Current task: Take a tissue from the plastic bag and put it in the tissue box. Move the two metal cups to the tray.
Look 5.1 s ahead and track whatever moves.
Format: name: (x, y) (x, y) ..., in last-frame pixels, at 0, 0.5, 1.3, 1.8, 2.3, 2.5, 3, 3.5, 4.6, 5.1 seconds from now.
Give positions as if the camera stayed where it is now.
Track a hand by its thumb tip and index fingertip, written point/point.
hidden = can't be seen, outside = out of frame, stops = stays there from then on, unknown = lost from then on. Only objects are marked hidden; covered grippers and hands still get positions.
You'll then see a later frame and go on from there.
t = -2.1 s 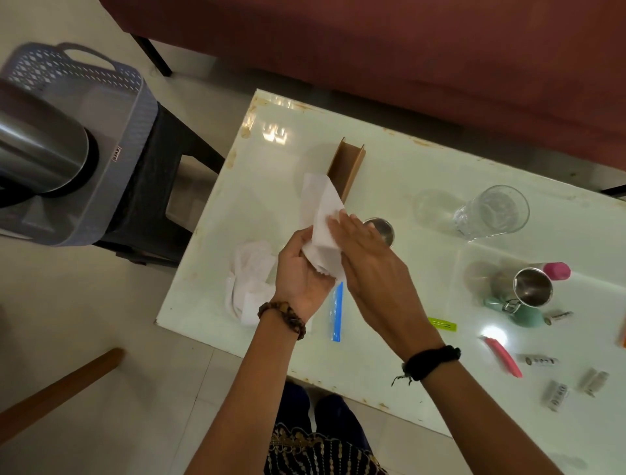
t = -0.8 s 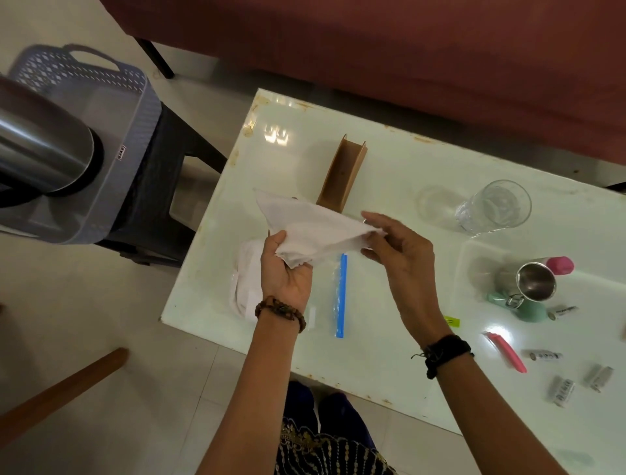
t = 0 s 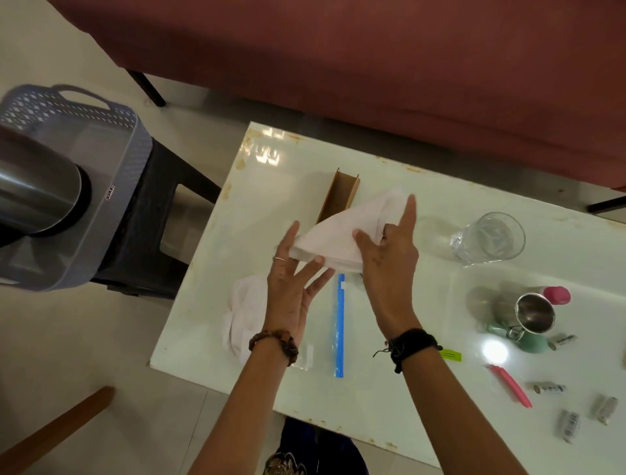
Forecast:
white folded tissue: (347, 233) (345, 202) (335, 212) (353, 202) (407, 211) (408, 214) (407, 220) (407, 211) (406, 218) (406, 218)
left hand: (323, 256)/(299, 223) (324, 234)/(329, 225) (306, 233)/(306, 230) (342, 200)/(342, 190) (413, 204)/(399, 197) (408, 206)/(395, 200) (404, 203)/(393, 200) (410, 199)/(400, 200) (390, 308)/(388, 304) (404, 302)/(385, 295)
right hand: (361, 226)/(405, 191) (350, 192)/(348, 162) (350, 163)/(353, 155) (362, 213)/(352, 205) (417, 212)/(419, 203) (418, 212)/(427, 206) (420, 201)/(428, 206) (417, 199)/(420, 203) (441, 296)/(438, 296) (534, 347)/(530, 349)

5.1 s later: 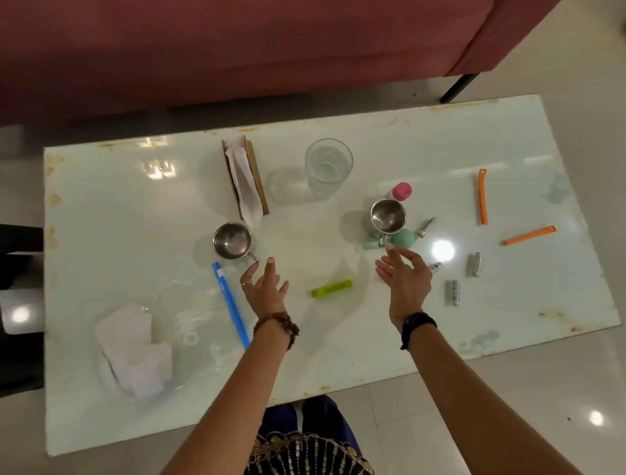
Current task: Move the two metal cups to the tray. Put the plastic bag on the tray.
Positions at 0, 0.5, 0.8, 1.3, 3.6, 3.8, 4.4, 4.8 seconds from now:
small steel cup: (233, 241) (230, 242) (228, 253) (60, 286) outside stops
small steel cup: (387, 216) (387, 218) (362, 228) (159, 264) outside outside outside outside
left hand: (274, 261)/(261, 263) (239, 251)/(258, 255) (234, 264)/(245, 272) (44, 313)/(53, 327) unknown
right hand: (391, 246)/(393, 249) (381, 229)/(378, 240) (363, 243)/(363, 252) (166, 284)/(158, 304) outside outside (198, 297)/(193, 303) (222, 320)/(238, 311)

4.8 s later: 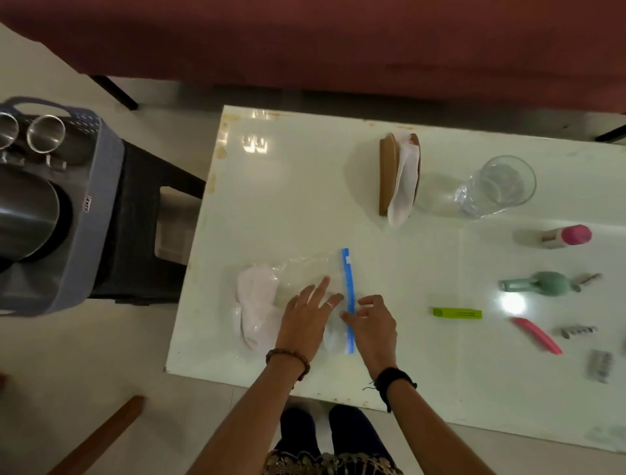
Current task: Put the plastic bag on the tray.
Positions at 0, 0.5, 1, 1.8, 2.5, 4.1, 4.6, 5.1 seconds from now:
clear zip bag with blue seal, holding tissues: (293, 302) (291, 290) (293, 228) (260, 206) (217, 166) hidden hidden outside
left hand: (317, 310)/(339, 283) (298, 262)/(273, 207) (254, 209)/(251, 205) (199, 182)/(195, 171) (84, 99)/(76, 94) unknown
right hand: (342, 308)/(357, 303) (324, 298)/(318, 289) (308, 235)/(302, 217) (322, 208)/(324, 206) (257, 219)/(248, 192) unknown

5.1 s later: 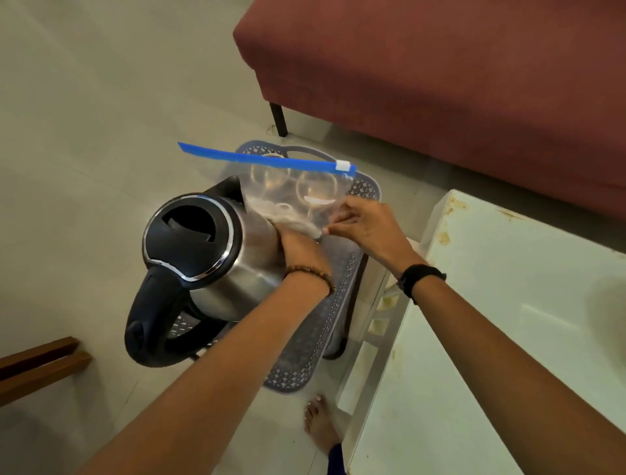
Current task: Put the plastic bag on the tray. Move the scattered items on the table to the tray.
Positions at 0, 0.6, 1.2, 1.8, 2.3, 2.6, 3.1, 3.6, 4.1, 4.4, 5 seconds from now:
lime green bag clip: outside outside outside outside (570, 440) (303, 320) (294, 319) (284, 324) stops
pink bag clip: outside outside outside outside outside (369, 345) (301, 326) (342, 347) hidden hidden hidden
left hand: (308, 246)/(298, 243) (611, 433)/(610, 431) outside outside (589, 456)/(623, 456) (311, 344)/(306, 313) (296, 319)/(293, 327) (488, 418)/(494, 420) outside outside outside
right hand: (323, 227)/(326, 211) outside outside outside outside/(624, 449) (349, 327)/(371, 307) (308, 304)/(311, 302) (503, 403)/(506, 395) outside outside outside

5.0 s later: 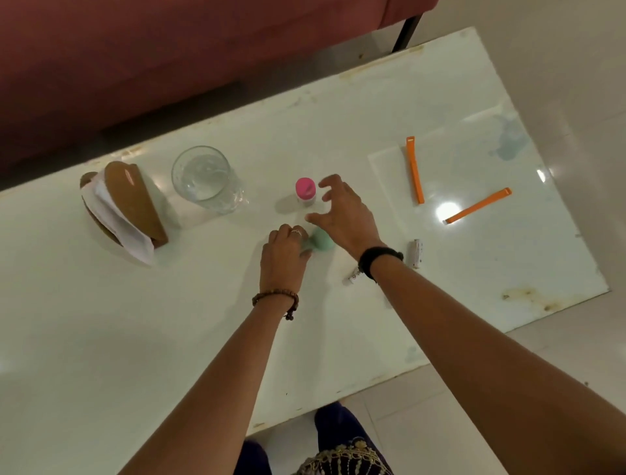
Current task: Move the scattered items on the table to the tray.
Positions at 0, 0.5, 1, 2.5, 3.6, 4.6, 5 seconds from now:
mint green plastic scoop: (319, 240) (300, 247) (163, 327) outside hidden hidden hidden
small bottle with pink cap: (306, 191) (302, 191) (203, 292) outside hidden hidden hidden
white battery: (353, 275) (353, 275) (353, 275) (353, 275) (353, 275) (359, 280) (137, 369)
white battery: (391, 293) (391, 293) (391, 293) (391, 293) (391, 293) (389, 289) (171, 371)
left hand: (310, 250)/(302, 234) (288, 259)/(281, 248) (149, 353)/(137, 340) outside (162, 379)/(164, 377) (358, 283)/(355, 278) (153, 365)/(147, 357)
right hand: (306, 215)/(321, 188) (293, 204)/(302, 183) (189, 309)/(206, 281) outside (190, 354)/(187, 346) (385, 291)/(392, 297) (169, 379)/(180, 382)

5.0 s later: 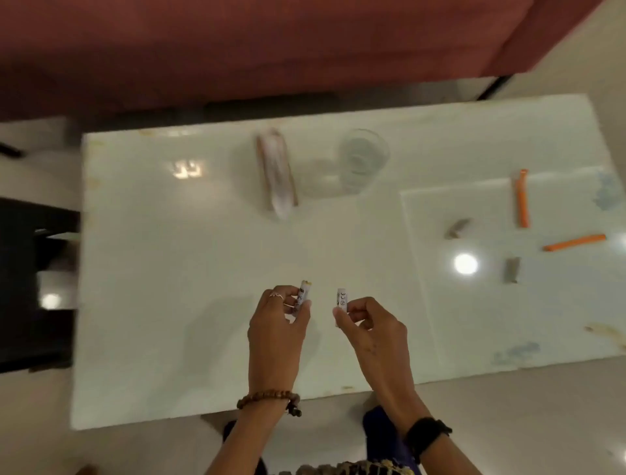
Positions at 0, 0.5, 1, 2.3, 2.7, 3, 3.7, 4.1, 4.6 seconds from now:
white battery: (302, 295) outside outside hidden hidden hidden outside outside hidden
white battery: (341, 301) outside outside hidden hidden hidden outside stops
white battery: (458, 228) (458, 228) (458, 228) (458, 228) (466, 227) (454, 245) outside outside hidden
white battery: (513, 270) (513, 270) (513, 270) (513, 270) (515, 262) (498, 266) (7, 301) outside hidden
left hand: (307, 298)/(303, 290) outside outside (464, 259)/(465, 257) (468, 233)/(459, 223) (459, 248)/(452, 244) outside outside outside
right hand: (336, 308)/(339, 314) outside outside (498, 273)/(497, 274) (516, 263)/(524, 272) (502, 263)/(496, 273) outside outside outside

